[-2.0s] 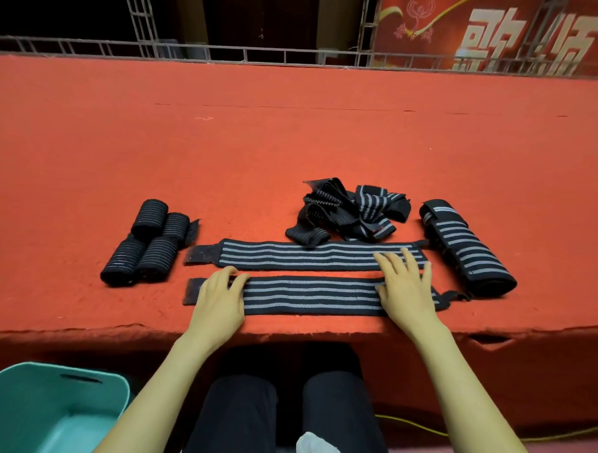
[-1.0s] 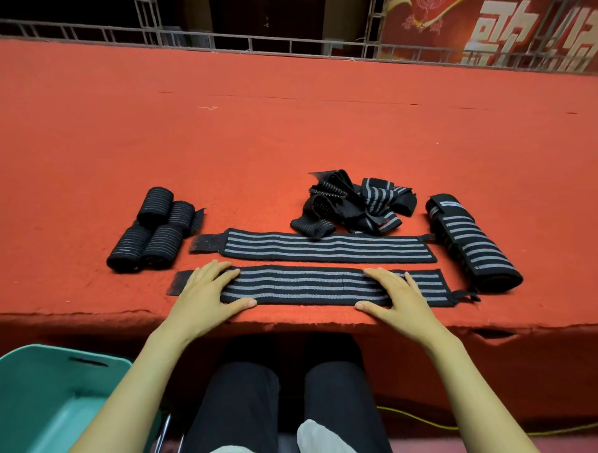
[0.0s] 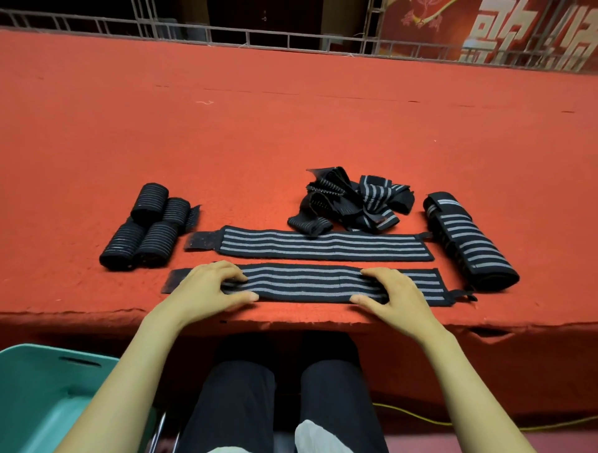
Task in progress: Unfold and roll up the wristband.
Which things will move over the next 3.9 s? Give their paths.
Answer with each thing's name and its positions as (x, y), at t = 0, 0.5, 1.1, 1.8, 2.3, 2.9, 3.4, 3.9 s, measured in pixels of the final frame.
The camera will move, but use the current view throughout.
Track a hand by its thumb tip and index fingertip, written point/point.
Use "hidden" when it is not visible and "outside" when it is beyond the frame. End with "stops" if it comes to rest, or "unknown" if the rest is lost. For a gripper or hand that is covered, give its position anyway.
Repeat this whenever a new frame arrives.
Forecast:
black wrist wrap with wide grey stripes and velcro patch: (379, 193) (379, 193) (379, 193) (384, 185) (399, 179) (349, 157) (311, 184) (348, 217)
black wrist wrap with thin pinstripes: (320, 213) (320, 213) (338, 192) (332, 189) stops
left hand: (258, 294)/(248, 283) (331, 213)/(332, 207) (325, 194)/(320, 183) (360, 215)/(363, 182) (349, 223)/(346, 211) (331, 154)/(335, 150) (273, 176)/(271, 180) (278, 227)/(282, 225)
right hand: (353, 294)/(358, 272) (359, 203)/(362, 188) (351, 192)/(351, 179) (385, 195)/(387, 192) (422, 166)/(418, 169) (374, 167)/(374, 147) (384, 190)/(376, 174) (413, 213)/(404, 190)

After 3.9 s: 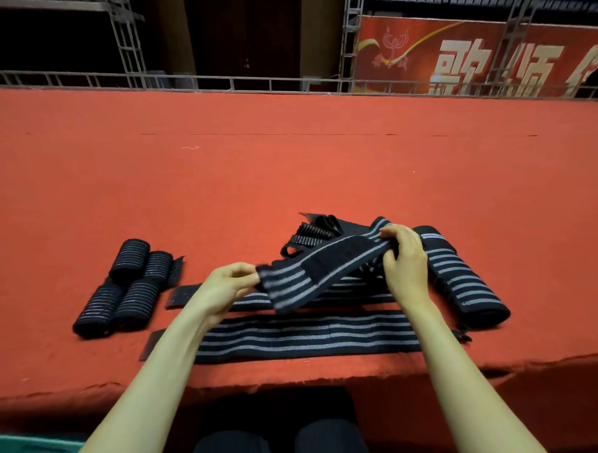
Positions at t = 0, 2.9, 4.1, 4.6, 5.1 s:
black wrist wrap with wide grey stripes and velcro patch: (332, 262) (299, 289) (297, 290) (294, 289) (282, 292)
black wrist wrap with thin pinstripes: (306, 241) (306, 241) (306, 241) (257, 228) (255, 239)
black wrist wrap with thin pinstripes: (320, 226) (320, 226) (320, 226) (278, 213) (272, 219)
black wrist wrap with wide grey stripes and loop: (364, 254) (364, 254) (364, 254) (327, 246) (318, 251)
left hand: (261, 278)/(265, 276) (219, 296)/(191, 274) (206, 293)/(186, 265) (211, 291)/(187, 266) (194, 282)/(179, 273)
right hand: (396, 254)/(384, 232) (354, 284)/(359, 273) (320, 263)/(352, 233) (293, 243)/(286, 214) (268, 285)/(275, 269)

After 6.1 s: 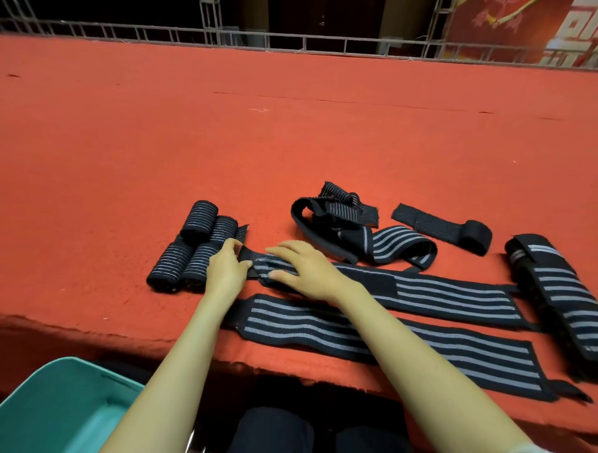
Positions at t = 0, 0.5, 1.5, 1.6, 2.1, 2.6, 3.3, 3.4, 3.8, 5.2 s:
black wrist wrap with wide grey stripes and velcro patch: (372, 285) (366, 284) (391, 287) (396, 286) (377, 286) (380, 287) (375, 293) (371, 292) (368, 291) (342, 283)
left hand: (250, 261)/(242, 246) (245, 263)/(259, 244) (262, 261)/(268, 247) (265, 261)/(262, 247) (307, 265)/(310, 265) (306, 274)/(290, 252) (314, 272)/(319, 275) (307, 276)/(312, 268) (317, 278)/(297, 261) (309, 267)/(288, 254)
right hand: (269, 273)/(267, 250) (267, 281)/(267, 259) (318, 285)/(314, 270) (332, 288)/(327, 274) (373, 302)/(369, 283) (378, 301)/(379, 278) (381, 310)/(371, 278) (382, 310)/(372, 277) (382, 310)/(379, 284) (384, 308)/(381, 289)

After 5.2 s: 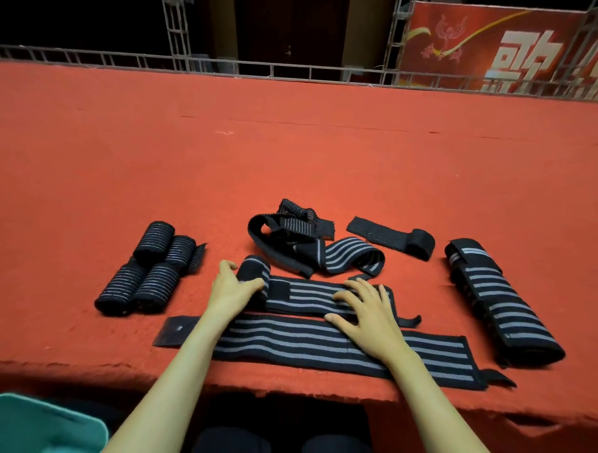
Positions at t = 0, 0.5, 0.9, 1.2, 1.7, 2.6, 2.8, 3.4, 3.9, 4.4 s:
black wrist wrap with wide grey stripes and velcro patch: (294, 294) (314, 293) (305, 291) (307, 290) (288, 288) (318, 290) (319, 290) (357, 284) (379, 299) (392, 293)
left hand: (263, 280)/(242, 269) (318, 286)/(308, 276) (296, 283)/(288, 268) (305, 284)/(283, 274) (283, 282)/(262, 266) (316, 288)/(311, 267) (322, 290)/(303, 278) (372, 287)/(356, 265) (380, 303)/(372, 294) (399, 312)/(388, 276)
right hand: (330, 314)/(332, 297) (335, 304)/(341, 299) (368, 296)/(386, 283) (377, 298)/(384, 279) (352, 297)/(351, 290) (360, 294)/(363, 282) (361, 294)/(365, 283) (391, 282)/(382, 283) (388, 291)/(386, 290) (406, 317)/(405, 286)

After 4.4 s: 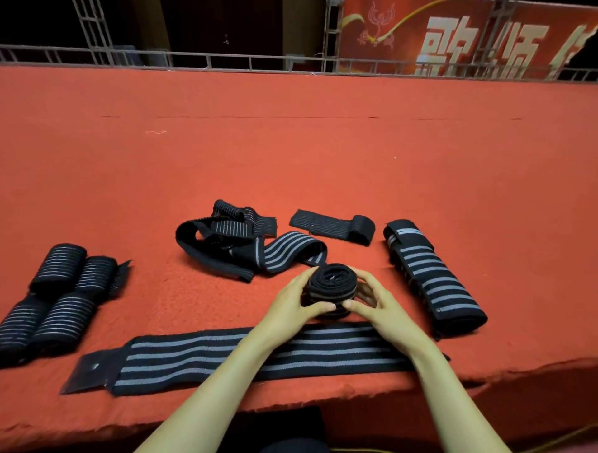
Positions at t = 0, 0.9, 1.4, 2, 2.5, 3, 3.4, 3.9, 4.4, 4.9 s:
black wrist wrap with wide grey stripes and velcro patch: (332, 286) (368, 247) (371, 249) stops
black wrist wrap with thin pinstripes: (217, 239) (217, 239) (217, 239) (217, 239) (217, 239) (228, 236) (230, 252) (232, 248) (229, 249) (218, 247)
left hand: (337, 305)/(327, 269) (371, 237)/(365, 241) (372, 243)/(364, 244) (315, 251)/(317, 243) (253, 270)/(257, 248) (233, 242)/(231, 234) (218, 236)/(214, 223) (228, 224)/(219, 239) (230, 245)/(231, 248) (186, 244)/(190, 251)
right hand: (347, 308)/(344, 277) (378, 235)/(380, 228) (384, 241)/(379, 229) (331, 250)/(327, 239) (267, 278)/(274, 244) (253, 235)/(261, 231) (239, 252)/(241, 244) (241, 255)/(244, 256) (246, 245)/(245, 249) (277, 237)/(274, 246)

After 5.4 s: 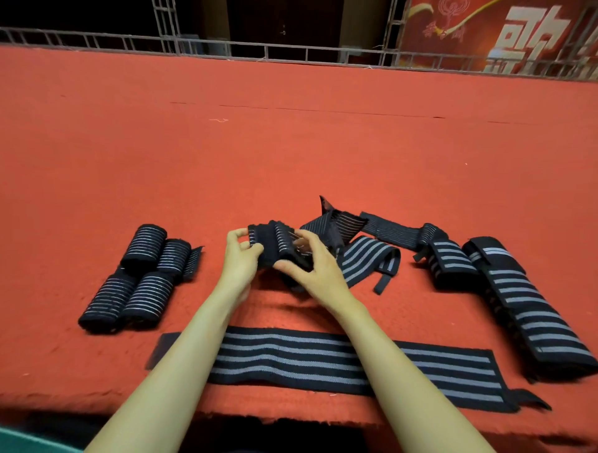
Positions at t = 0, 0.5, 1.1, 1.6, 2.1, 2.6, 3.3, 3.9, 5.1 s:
black wrist wrap with thin pinstripes: (278, 246) (310, 235) (337, 308) (338, 293) (355, 290) (381, 301) (383, 306) (340, 307) (322, 312)
black wrist wrap with thin pinstripes: (332, 224) (332, 224) (332, 224) (332, 224) (327, 231) (334, 227) (324, 246) stops
left hand: (259, 248)/(252, 231) (249, 239)/(244, 219) (295, 279)/(300, 258) (316, 262)/(325, 243) (307, 227)/(305, 228) (337, 240)/(315, 221) (337, 295)/(327, 287) (272, 283)/(283, 280) (223, 302)/(227, 281)
right hand: (278, 263)/(292, 234) (388, 243)/(378, 215) (360, 293)/(363, 276) (342, 296)/(339, 265) (365, 300)/(375, 272) (381, 293)/(396, 266) (349, 316)/(347, 286) (405, 302)/(418, 281) (375, 316)/(385, 285)

